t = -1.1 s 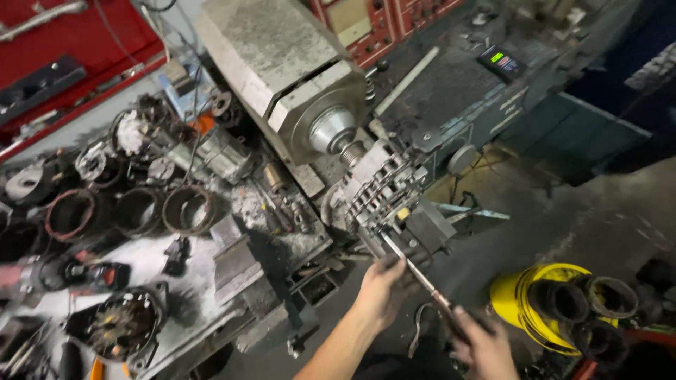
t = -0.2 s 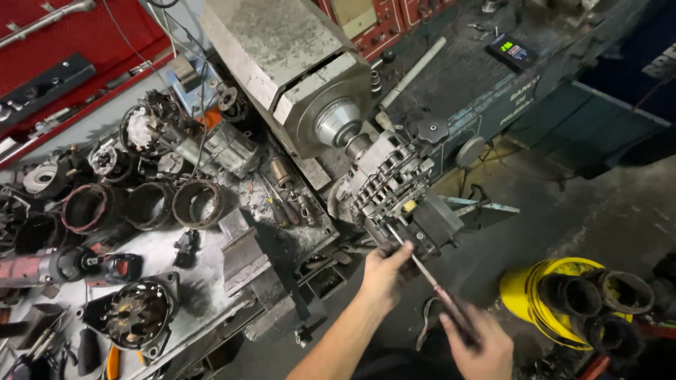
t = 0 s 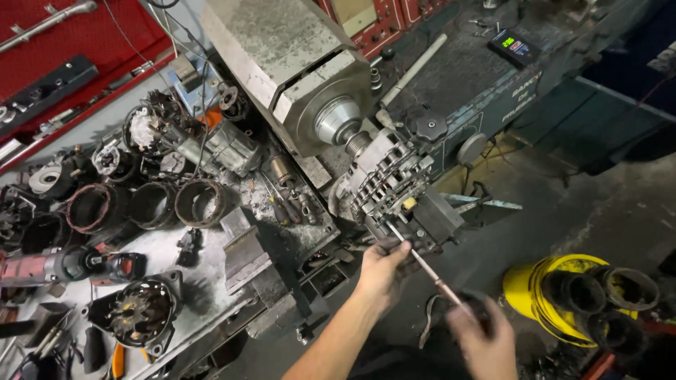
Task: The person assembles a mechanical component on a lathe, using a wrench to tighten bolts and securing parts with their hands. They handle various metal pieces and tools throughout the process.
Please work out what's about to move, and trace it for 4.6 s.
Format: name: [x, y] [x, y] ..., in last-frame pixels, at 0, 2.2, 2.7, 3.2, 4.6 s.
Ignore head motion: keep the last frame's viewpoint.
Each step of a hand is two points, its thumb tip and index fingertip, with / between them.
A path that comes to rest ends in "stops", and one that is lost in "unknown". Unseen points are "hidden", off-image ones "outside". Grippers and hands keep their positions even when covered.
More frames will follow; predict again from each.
long screwdriver with dark handle: [436, 280] [427, 283] [424, 278] [431, 283] [457, 274]
left hand: [405, 248]/[405, 242] [407, 257]/[408, 249] [402, 251]/[401, 248] [409, 256]/[407, 252] [430, 244]/[422, 239]
right hand: [453, 315]/[463, 305] [455, 307]/[453, 306] [437, 317]/[449, 297] [448, 323]/[452, 306] [471, 309]/[482, 295]

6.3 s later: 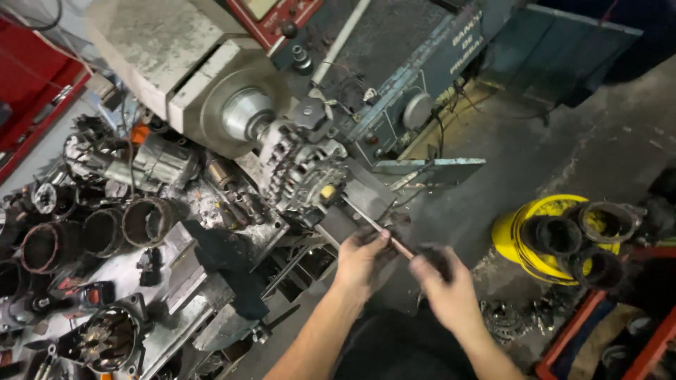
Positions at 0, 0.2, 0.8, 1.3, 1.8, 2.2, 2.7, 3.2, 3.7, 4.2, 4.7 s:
long screwdriver with dark handle: [397, 244] [385, 242] [397, 233] [386, 237] [382, 242] [380, 245] [384, 240] [385, 243] [387, 239] [384, 231] [386, 240]
left hand: [383, 237]/[381, 229] [379, 227]/[386, 227] [401, 236]/[400, 223] [389, 235]/[384, 225] [371, 232]/[377, 230] [356, 221]/[362, 218] [347, 207]/[356, 204] [351, 208]/[360, 205] [350, 205]/[357, 201] [356, 210]/[360, 207] [380, 231]/[380, 228]
right hand: [422, 262]/[421, 259] [411, 269]/[412, 261] [433, 247]/[427, 247] [410, 275]/[426, 251] [420, 260]/[405, 265] [404, 264]/[406, 270] [401, 276]/[404, 268] [401, 281]/[414, 267] [422, 260]/[413, 269] [404, 267]/[413, 251] [405, 271]/[418, 254]

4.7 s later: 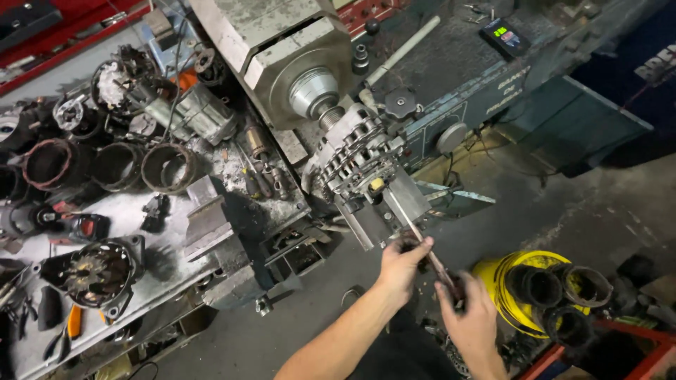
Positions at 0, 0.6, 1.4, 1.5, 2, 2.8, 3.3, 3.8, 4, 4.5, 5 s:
long screwdriver with dark handle: [428, 251] [425, 242] [417, 253] [413, 252] [415, 246] [414, 248] [411, 247] [418, 246] [426, 244] [430, 237] [433, 242]
left hand: [425, 241]/[422, 239] [427, 258]/[432, 242] [424, 240]/[426, 230] [421, 235]/[422, 224] [429, 246]/[428, 242] [426, 246]/[426, 241] [425, 246]/[425, 241] [421, 242]/[428, 231] [424, 241]/[426, 225] [421, 220]/[417, 220] [408, 210]/[407, 212]
right hand: [442, 286]/[458, 272] [462, 271]/[454, 271] [454, 272]/[449, 267] [435, 289]/[440, 269] [430, 293]/[435, 274] [423, 296]/[432, 275] [421, 294]/[432, 274] [432, 286]/[435, 272] [451, 276]/[451, 270] [448, 275]/[466, 255] [454, 268]/[455, 267]

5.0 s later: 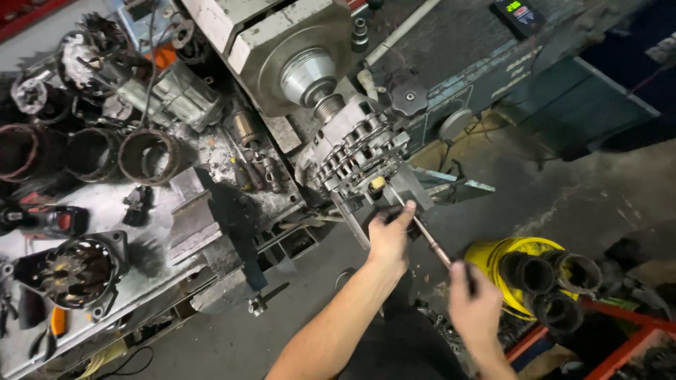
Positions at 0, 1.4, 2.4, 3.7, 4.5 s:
long screwdriver with dark handle: [433, 243] [425, 241] [421, 245] [424, 297] [397, 270]
left hand: [407, 209]/[406, 211] [405, 219]/[416, 214] [400, 211]/[407, 213] [370, 215]/[345, 223] [355, 228]/[341, 213]
right hand: [454, 271]/[455, 269] [455, 265]/[448, 274] [449, 262]/[436, 267] [446, 327]/[440, 316] [410, 306]/[410, 290]

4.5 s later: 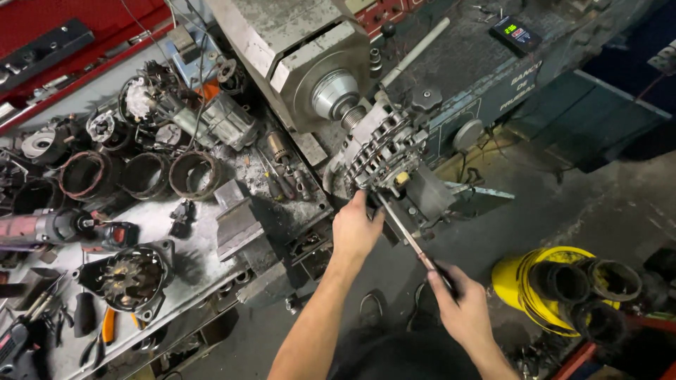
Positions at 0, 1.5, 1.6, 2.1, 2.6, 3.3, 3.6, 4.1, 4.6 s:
long screwdriver with dark handle: [418, 250] [413, 239] [411, 240] [446, 252] [463, 248] [466, 226] [463, 231] [474, 226] [474, 233]
left hand: [378, 216]/[364, 203] [338, 152]/[330, 152] [342, 151]/[344, 159] [386, 212]/[334, 148] [403, 215]/[365, 150] [404, 202]/[372, 147] [405, 204]/[370, 146] [407, 202]/[372, 141] [413, 236]/[367, 205]
right hand: [433, 281]/[432, 269] [426, 267]/[437, 256] [425, 266]/[435, 259] [467, 261]/[463, 275] [482, 266]/[476, 277] [471, 249]/[480, 241] [468, 252]/[477, 245] [477, 246]/[487, 241] [486, 239]/[475, 247]

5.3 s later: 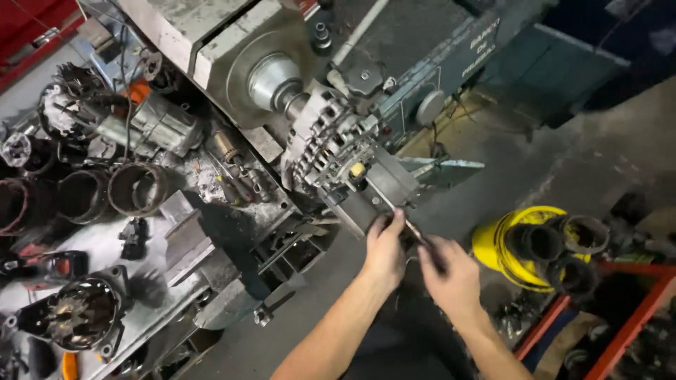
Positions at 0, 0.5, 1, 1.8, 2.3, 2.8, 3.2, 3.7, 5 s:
long screwdriver with dark handle: [409, 224] [401, 226] [402, 218] [413, 214] [414, 210] [401, 217] [404, 219] [401, 220] [397, 223]
left hand: [402, 218]/[407, 216] [396, 220]/[405, 220] [405, 227]/[402, 217] [373, 190]/[374, 188] [381, 183]/[385, 185] [386, 199]/[393, 199] [390, 202]/[396, 196] [395, 214]/[389, 215] [355, 197]/[354, 198]
right hand: [429, 256]/[430, 242] [431, 242]/[423, 251] [428, 239]/[428, 239] [445, 227]/[444, 236] [446, 224]/[444, 229] [432, 235]/[424, 244] [431, 234]/[428, 242] [425, 240]/[423, 244] [409, 246]/[412, 238]

